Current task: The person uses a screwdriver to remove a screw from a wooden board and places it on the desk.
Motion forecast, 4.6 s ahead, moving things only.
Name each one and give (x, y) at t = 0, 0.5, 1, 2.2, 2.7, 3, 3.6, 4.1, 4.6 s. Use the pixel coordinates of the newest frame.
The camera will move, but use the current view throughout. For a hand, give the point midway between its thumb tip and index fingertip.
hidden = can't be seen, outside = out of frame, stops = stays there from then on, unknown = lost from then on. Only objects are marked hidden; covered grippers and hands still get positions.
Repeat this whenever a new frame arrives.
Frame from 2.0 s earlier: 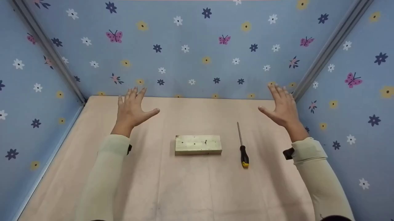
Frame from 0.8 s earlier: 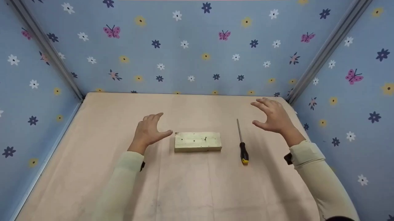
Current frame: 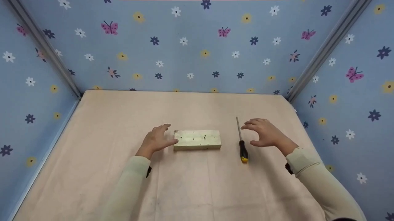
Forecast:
black and yellow screwdriver: (242, 144) (242, 144) (242, 144) (237, 138) (241, 119) (238, 118) (226, 120) (222, 121) (220, 121)
right hand: (241, 133) (240, 146) (239, 152) (233, 146) (241, 121) (242, 114) (230, 110) (227, 111) (225, 110)

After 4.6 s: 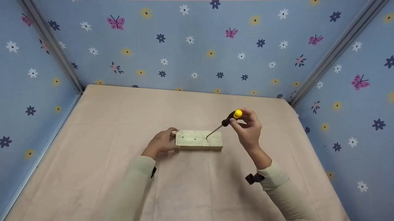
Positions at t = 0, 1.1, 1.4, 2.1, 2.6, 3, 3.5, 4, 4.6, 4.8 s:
black and yellow screwdriver: (225, 123) (222, 120) (221, 119) (219, 118) stops
right hand: (230, 112) (224, 107) (221, 106) (220, 103) (220, 104) (219, 103) (221, 102) (220, 100) stops

